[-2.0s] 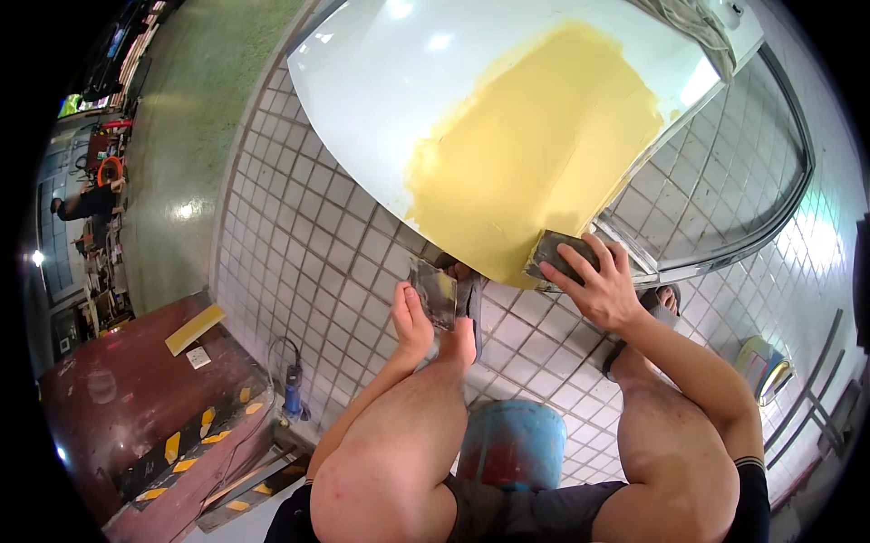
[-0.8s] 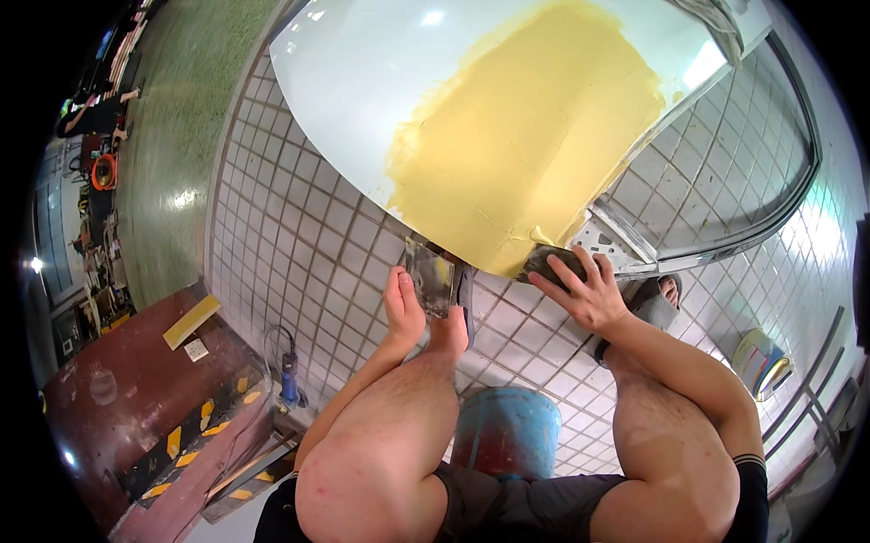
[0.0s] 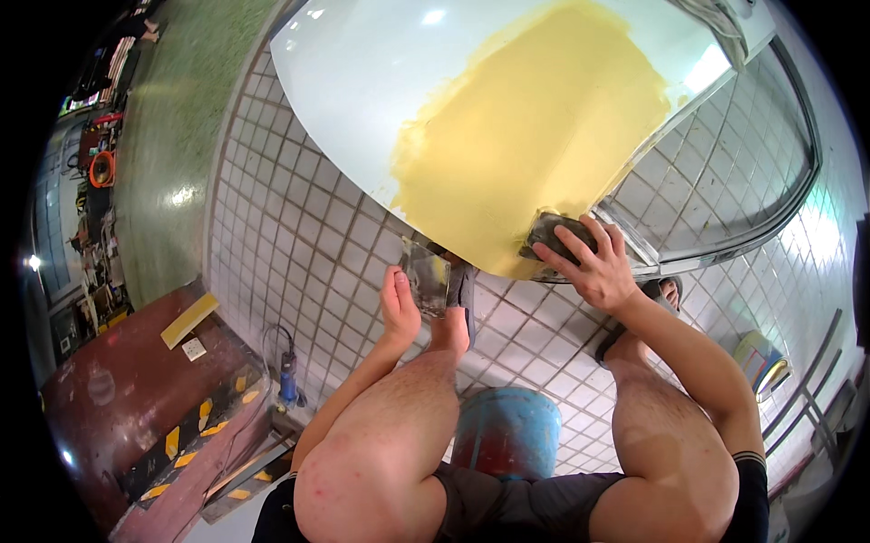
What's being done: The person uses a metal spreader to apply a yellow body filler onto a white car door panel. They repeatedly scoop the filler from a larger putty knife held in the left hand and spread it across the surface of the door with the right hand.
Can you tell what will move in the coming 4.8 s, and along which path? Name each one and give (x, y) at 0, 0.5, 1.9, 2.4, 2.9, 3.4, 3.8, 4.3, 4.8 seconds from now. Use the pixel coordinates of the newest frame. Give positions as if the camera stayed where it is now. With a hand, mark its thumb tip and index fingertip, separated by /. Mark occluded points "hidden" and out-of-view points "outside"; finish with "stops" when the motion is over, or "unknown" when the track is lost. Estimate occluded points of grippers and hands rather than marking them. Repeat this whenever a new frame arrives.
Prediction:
metal spreader: (557, 238) (590, 232) (608, 164) (619, 122) (659, 141) (659, 124) (665, 125) (651, 116) (690, 193)
wide putty knife: (426, 277) (427, 276) (418, 273) (407, 270) (397, 270) (373, 258) (362, 265) (360, 270) (356, 256)
left hand: (400, 274)/(408, 279) (400, 273)/(409, 279) (394, 271)/(403, 275) (384, 270)/(393, 274) (372, 273)/(378, 269) (350, 262)/(357, 258) (341, 268)/(347, 263) (334, 276)/(341, 272) (327, 258)/(334, 249)
right hand: (575, 266)/(540, 250) (603, 260)/(576, 243) (626, 198)/(600, 169) (641, 156)/(615, 122) (673, 176)/(654, 140) (673, 158)/(652, 123) (679, 161)/(660, 124) (666, 152)/(646, 115) (703, 228)/(695, 187)

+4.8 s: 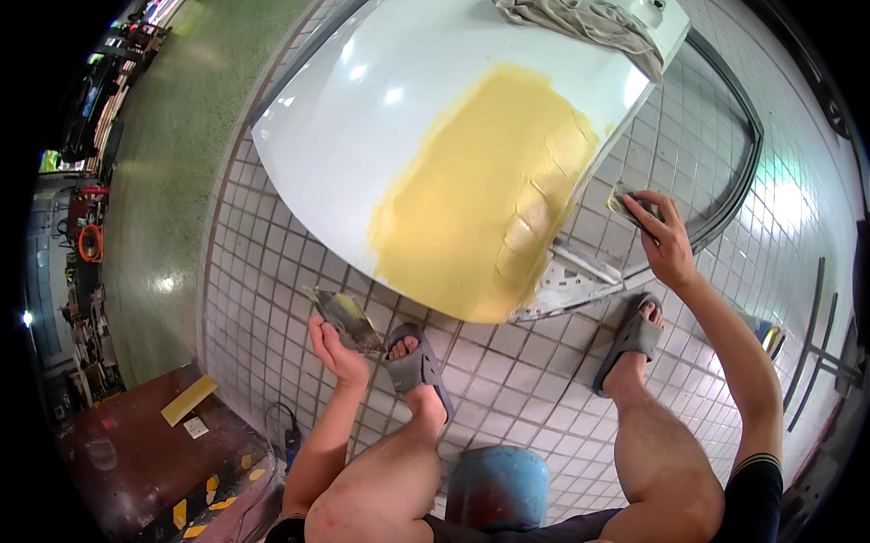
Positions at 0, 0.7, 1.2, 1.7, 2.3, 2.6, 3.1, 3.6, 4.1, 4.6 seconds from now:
metal spreader: (628, 206) (526, 323) (518, 297) (527, 316) (483, 342) (512, 321) (510, 361) (484, 345) (490, 337) (472, 342)
wide putty knife: (349, 322) (420, 365) (428, 366) (431, 361) (438, 370) (433, 375) (431, 369) (417, 366) (434, 363) (403, 346)
left hand: (323, 325)/(329, 318) (388, 362)/(395, 359) (398, 364)/(403, 364) (401, 354)/(405, 350) (416, 360)/(412, 355) (407, 367)/(404, 367) (403, 361)/(405, 356) (388, 360)/(393, 357) (407, 354)/(410, 353) (390, 356)/(379, 350)
right hand: (648, 233)/(630, 200) (541, 345)/(512, 331) (528, 316)/(497, 313) (536, 353)/(518, 324) (496, 379)/(466, 355) (520, 341)/(515, 318) (486, 400)/(511, 407) (498, 340)/(486, 362) (479, 375)/(482, 352) (476, 361)/(491, 354)

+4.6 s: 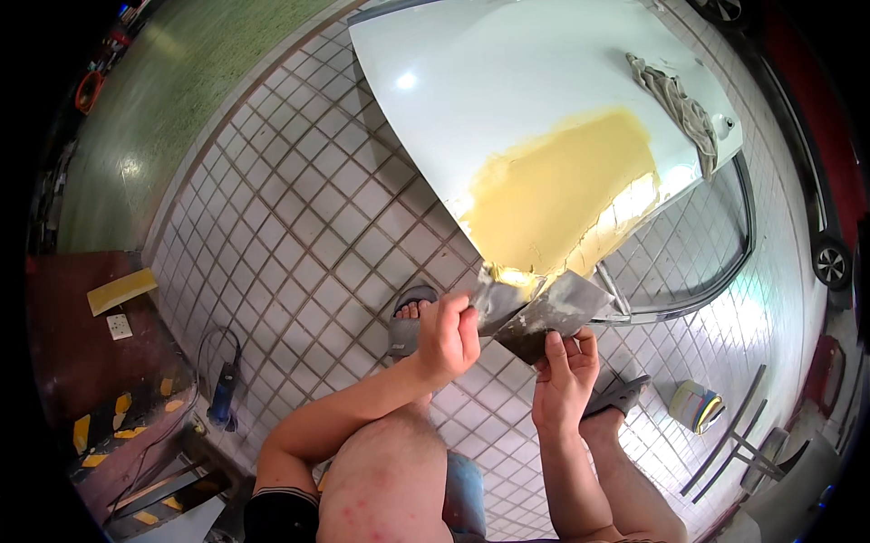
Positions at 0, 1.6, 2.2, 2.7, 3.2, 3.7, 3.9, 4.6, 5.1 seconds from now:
metal spreader: (553, 316) (668, 181) (648, 184) (630, 193) (613, 214) (588, 245) (578, 254) (539, 291) (523, 345)
wide putty knife: (499, 299) (492, 322) (469, 316) (459, 307) stops
left hand: (473, 306)/(471, 296) (467, 319)/(468, 311) (444, 316)/(446, 308) (438, 304)/(439, 298) (430, 298)/(433, 294) stops
right hand: (554, 335)/(567, 332) (681, 196)/(678, 178) (657, 213)/(655, 186) (635, 226)/(635, 198) (617, 246)/(618, 218) (592, 278)/(594, 246) (581, 286)/(584, 254) (543, 319)/(543, 289) (531, 364)/(530, 340)

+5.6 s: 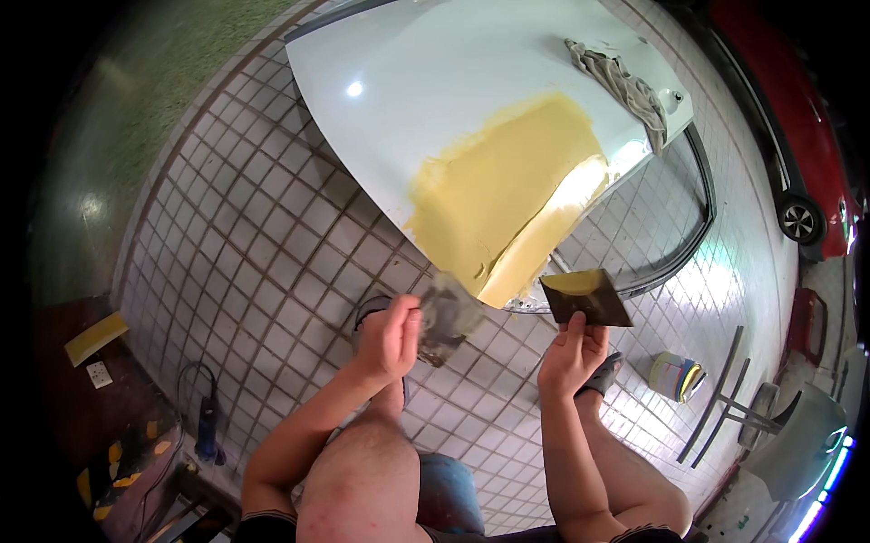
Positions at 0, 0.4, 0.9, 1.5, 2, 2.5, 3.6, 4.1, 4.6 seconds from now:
metal spreader: (586, 299) (573, 311) (506, 327) (622, 158) (596, 167) (541, 210) (625, 193) (604, 173) (565, 199)
wide putty knife: (447, 320) (493, 327) (461, 324) (410, 311) (403, 314) (404, 311) (407, 314) (410, 321) (411, 320)
left hand: (417, 311)/(419, 308) (462, 315)/(465, 314) (427, 310)/(426, 306) (373, 306)/(379, 307) (368, 309)/(374, 311) (369, 307)/(375, 307) (371, 310)/(381, 312) stops
right hand: (580, 318)/(587, 306) (558, 337)/(569, 326) (512, 338)/(500, 318) (626, 175)/(626, 164) (603, 189)/(601, 170) (551, 238)/(549, 210) (628, 204)/(629, 204) (609, 193)/(608, 175) (573, 227)/(573, 202)

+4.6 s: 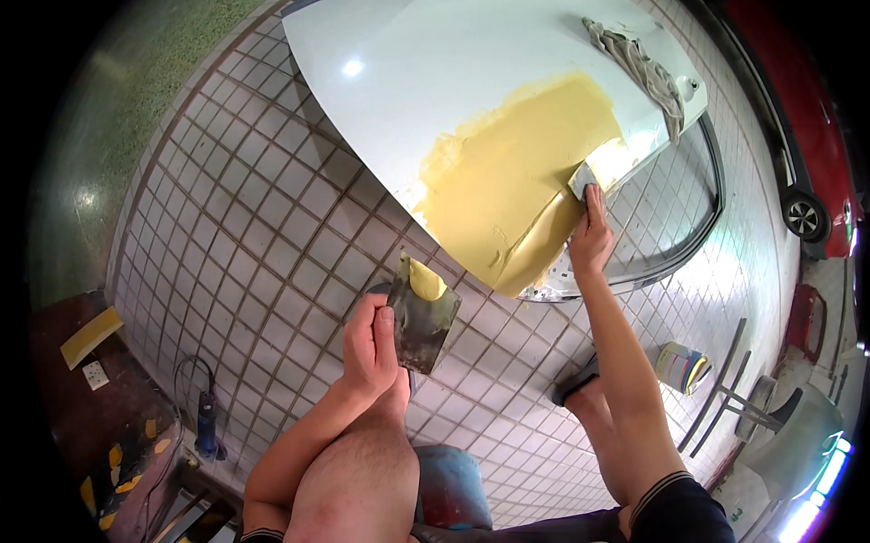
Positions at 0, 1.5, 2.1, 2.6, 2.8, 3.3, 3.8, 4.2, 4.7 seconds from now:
metal spreader: (585, 183) (554, 327) (623, 144) (593, 129) (573, 150) (505, 244) (503, 298) (577, 328) (494, 344)
wide putty knife: (423, 315) (478, 330) (424, 318) (424, 321) (423, 318) (425, 318) (422, 326) (483, 344) (460, 330)
left hand: (384, 311)/(392, 312) (444, 316)/(444, 311) (386, 315)/(390, 313) (384, 315)/(388, 315) (384, 313)/(391, 314) (386, 311)/(391, 311) (384, 321)/(391, 316) (453, 332)/(453, 329) (427, 322)/(431, 317)
right hand: (591, 213)/(592, 186) (523, 359)/(529, 338) (642, 169)/(636, 147) (611, 156)/(603, 131) (598, 180)/(587, 153) (528, 270)/(512, 242) (526, 327)/(518, 301) (557, 356)/(569, 334) (513, 363)/(506, 339)

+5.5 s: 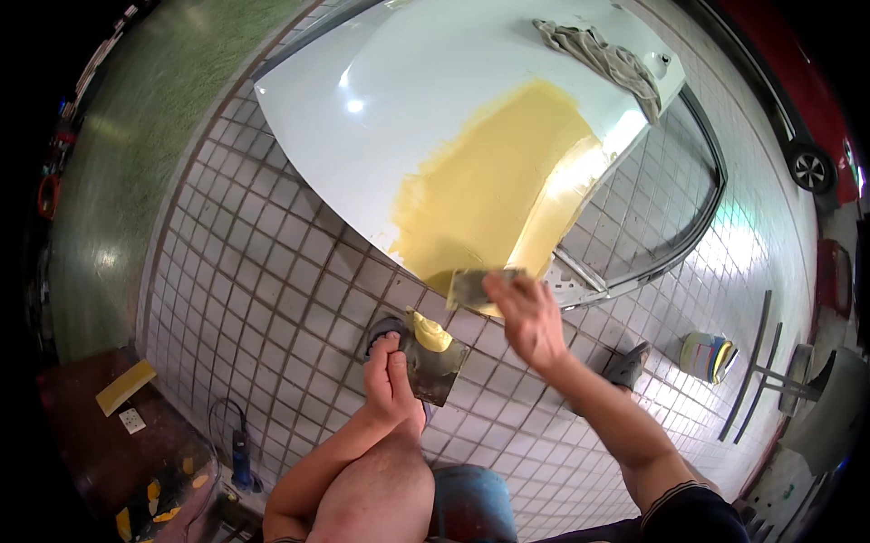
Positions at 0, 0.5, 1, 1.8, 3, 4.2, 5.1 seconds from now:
metal spreader: (483, 288) (455, 350) (489, 367) (508, 366) (594, 156) (515, 294) (522, 356)
wide putty knife: (434, 358) (429, 364) (435, 313) (464, 356) (446, 360) (448, 350) (487, 352)
left hand: (397, 354)/(402, 348) (397, 354)/(401, 344) (404, 331)/(406, 320) (447, 361)/(453, 352) (424, 362)/(426, 355) (419, 354)/(421, 344) (461, 336)/(460, 335)
right hand: (522, 289)/(503, 268) (495, 380)/(480, 354) (514, 368)/(476, 355) (546, 359)/(500, 349) (603, 171)/(602, 154) (505, 327)/(510, 288) (531, 382)/(521, 347)

